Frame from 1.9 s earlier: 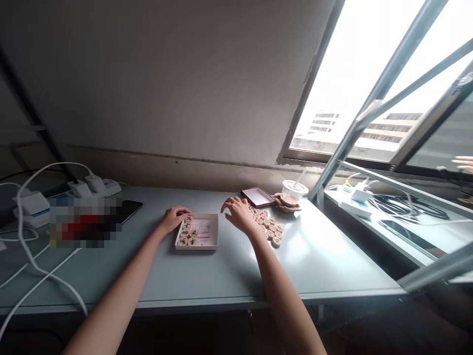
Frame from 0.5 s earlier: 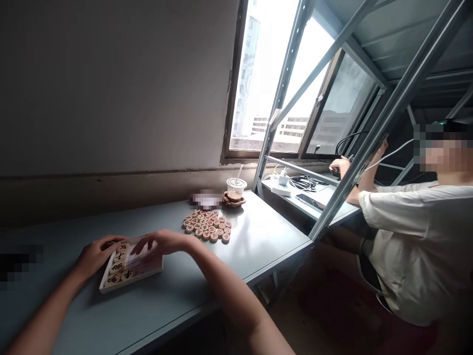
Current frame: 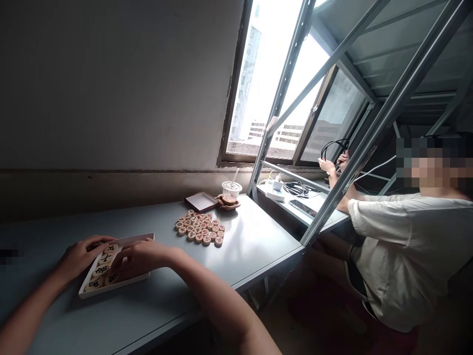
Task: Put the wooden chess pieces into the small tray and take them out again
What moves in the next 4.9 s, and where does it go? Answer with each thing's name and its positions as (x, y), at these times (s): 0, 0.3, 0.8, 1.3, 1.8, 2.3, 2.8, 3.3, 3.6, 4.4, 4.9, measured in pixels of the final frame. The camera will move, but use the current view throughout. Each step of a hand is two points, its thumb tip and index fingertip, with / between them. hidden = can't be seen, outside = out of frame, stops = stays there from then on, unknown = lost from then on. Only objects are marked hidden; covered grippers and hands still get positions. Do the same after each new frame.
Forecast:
small white square tray: (117, 268) (117, 268) (117, 268) (117, 268) (117, 268) (117, 268) (117, 268) (117, 268) (106, 278) (105, 278) (97, 283)
round wooden chess piece: (112, 278) (173, 227) hidden hidden hidden hidden hidden hidden hidden hidden hidden
round wooden chess piece: (109, 250) (109, 250) (109, 250) (113, 252) (174, 224) hidden hidden hidden hidden hidden hidden
round wooden chess piece: (105, 260) (105, 260) (105, 260) (105, 260) (105, 260) (105, 259) (137, 237) hidden hidden hidden hidden
round wooden chess piece: (101, 271) (101, 271) (101, 271) (101, 271) (101, 271) (101, 271) (101, 271) (101, 271) (98, 273) (158, 235) hidden
round wooden chess piece: (95, 283) (95, 283) (95, 283) (95, 283) (95, 283) (95, 283) (95, 283) (95, 283) (95, 283) (95, 283) (84, 294)
right hand: (117, 280)/(115, 270) (163, 239)/(164, 232) (178, 241)/(177, 239) (110, 257)/(112, 249) (166, 226)/(170, 221) (108, 269)/(110, 257) (129, 249)/(134, 240) (137, 251)/(132, 241) (97, 285)/(90, 270) (158, 246)/(149, 243) (90, 297)/(79, 298)

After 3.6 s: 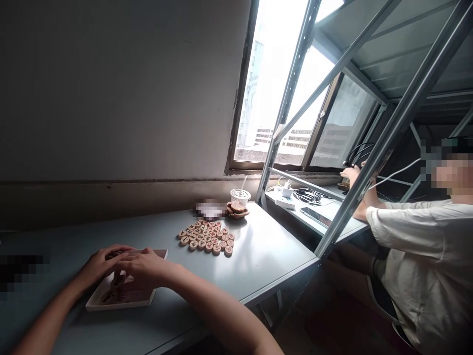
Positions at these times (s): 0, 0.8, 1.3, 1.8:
round wooden chess piece: (117, 279) (171, 243) hidden hidden
round wooden chess piece: (109, 298) (109, 298) (104, 299) (175, 241)
right hand: (116, 290)/(110, 275) (172, 254)/(163, 250) (110, 302)/(101, 303) (173, 240)/(171, 240)

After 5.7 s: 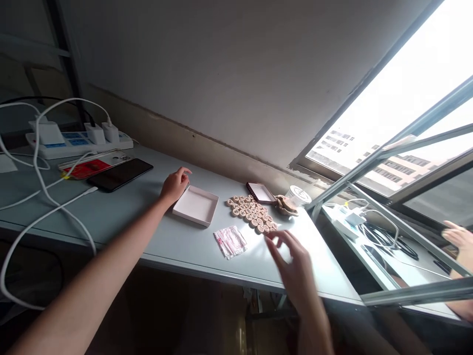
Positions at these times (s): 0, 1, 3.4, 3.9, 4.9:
folded red-and-white chessboard sheet: (230, 242) (198, 206) (202, 211) stops
round wooden chess piece: hidden hidden (230, 203) (224, 192) (194, 195)
left hand: (186, 178)/(192, 174) (201, 187)/(199, 179) (194, 186)/(194, 184) (198, 187)/(197, 191) (202, 196)/(200, 194)
right hand: (260, 237)/(260, 235) (206, 200)/(202, 196) unknown

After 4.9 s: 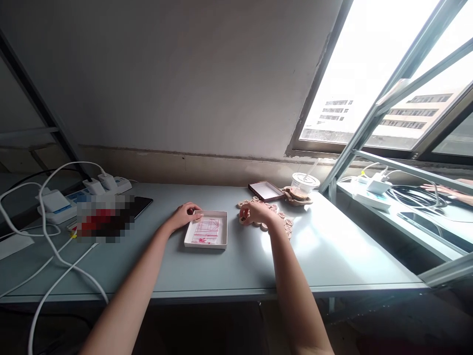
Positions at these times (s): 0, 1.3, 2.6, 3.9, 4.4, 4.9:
round wooden chess piece: (243, 216) (204, 217) hidden (207, 218) stops
round wooden chess piece: hidden (239, 209) (214, 219) stops
round wooden chess piece: hidden hidden (242, 211) (223, 217) stops
round wooden chess piece: hidden hidden hidden hidden (249, 214) (214, 222)
left hand: (203, 215)/(202, 213) (204, 214)/(204, 214) (216, 219)/(214, 216) (203, 211)/(204, 211) (202, 212)/(201, 214) (205, 211)/(205, 212)
right hand: (247, 226)/(243, 219) (239, 206)/(237, 205) (240, 213)/(241, 211) (249, 212)/(249, 208) (247, 215)/(250, 212) (211, 222)/(215, 219)

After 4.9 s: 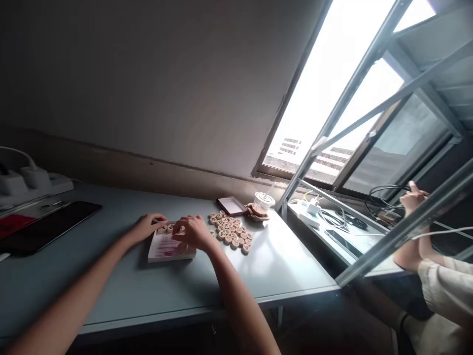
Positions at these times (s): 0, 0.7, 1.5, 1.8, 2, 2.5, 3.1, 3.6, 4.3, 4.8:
round wooden chess piece: (177, 233) (180, 240) (165, 231) (164, 233) (162, 234) (161, 233) hidden hidden hidden hidden
round wooden chess piece: hidden hidden (206, 234) (206, 234) (206, 234) (209, 234) (171, 233) stops
round wooden chess piece: hidden hidden hidden hidden hidden hidden hidden hidden (204, 216) (179, 233)
left hand: (169, 221)/(168, 223) (165, 224)/(168, 223) (163, 226)/(168, 223) (164, 225)/(168, 223) (165, 225)/(168, 223) (167, 231)/(170, 223) (169, 230)/(170, 222) stops
right hand: (174, 233)/(178, 230) (176, 249)/(177, 244) (166, 234)/(164, 232) (161, 242)/(162, 240) (163, 239)/(164, 238) (204, 231)/(202, 222) (172, 237)/(176, 231) (196, 219)/(196, 218) (201, 217)/(204, 217) (180, 238)/(180, 232)

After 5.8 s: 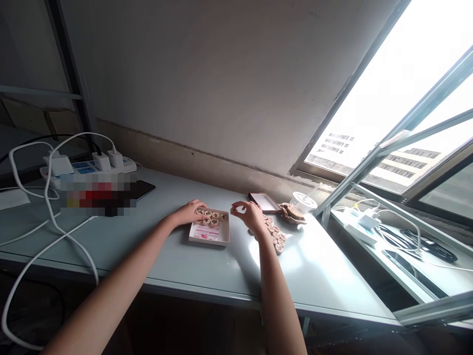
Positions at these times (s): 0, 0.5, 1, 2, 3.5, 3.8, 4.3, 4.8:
round wooden chess piece: (239, 209) (224, 223) stops
round wooden chess piece: hidden hidden hidden hidden (250, 218) (245, 217) (206, 219) (197, 225)
left hand: (208, 217)/(208, 211) (209, 217)/(208, 211) (215, 220)/(209, 211) (202, 208)/(202, 209) (204, 208)/(202, 210) (204, 208)/(202, 209) (204, 210)/(203, 208) (210, 221)/(210, 210)
right hand: (233, 211)/(233, 209) (224, 228)/(222, 221) (224, 227)/(223, 226) (237, 209)/(235, 208) (254, 216)/(250, 214) (246, 213)/(246, 213) (207, 229)/(205, 224) (240, 209)/(239, 206)

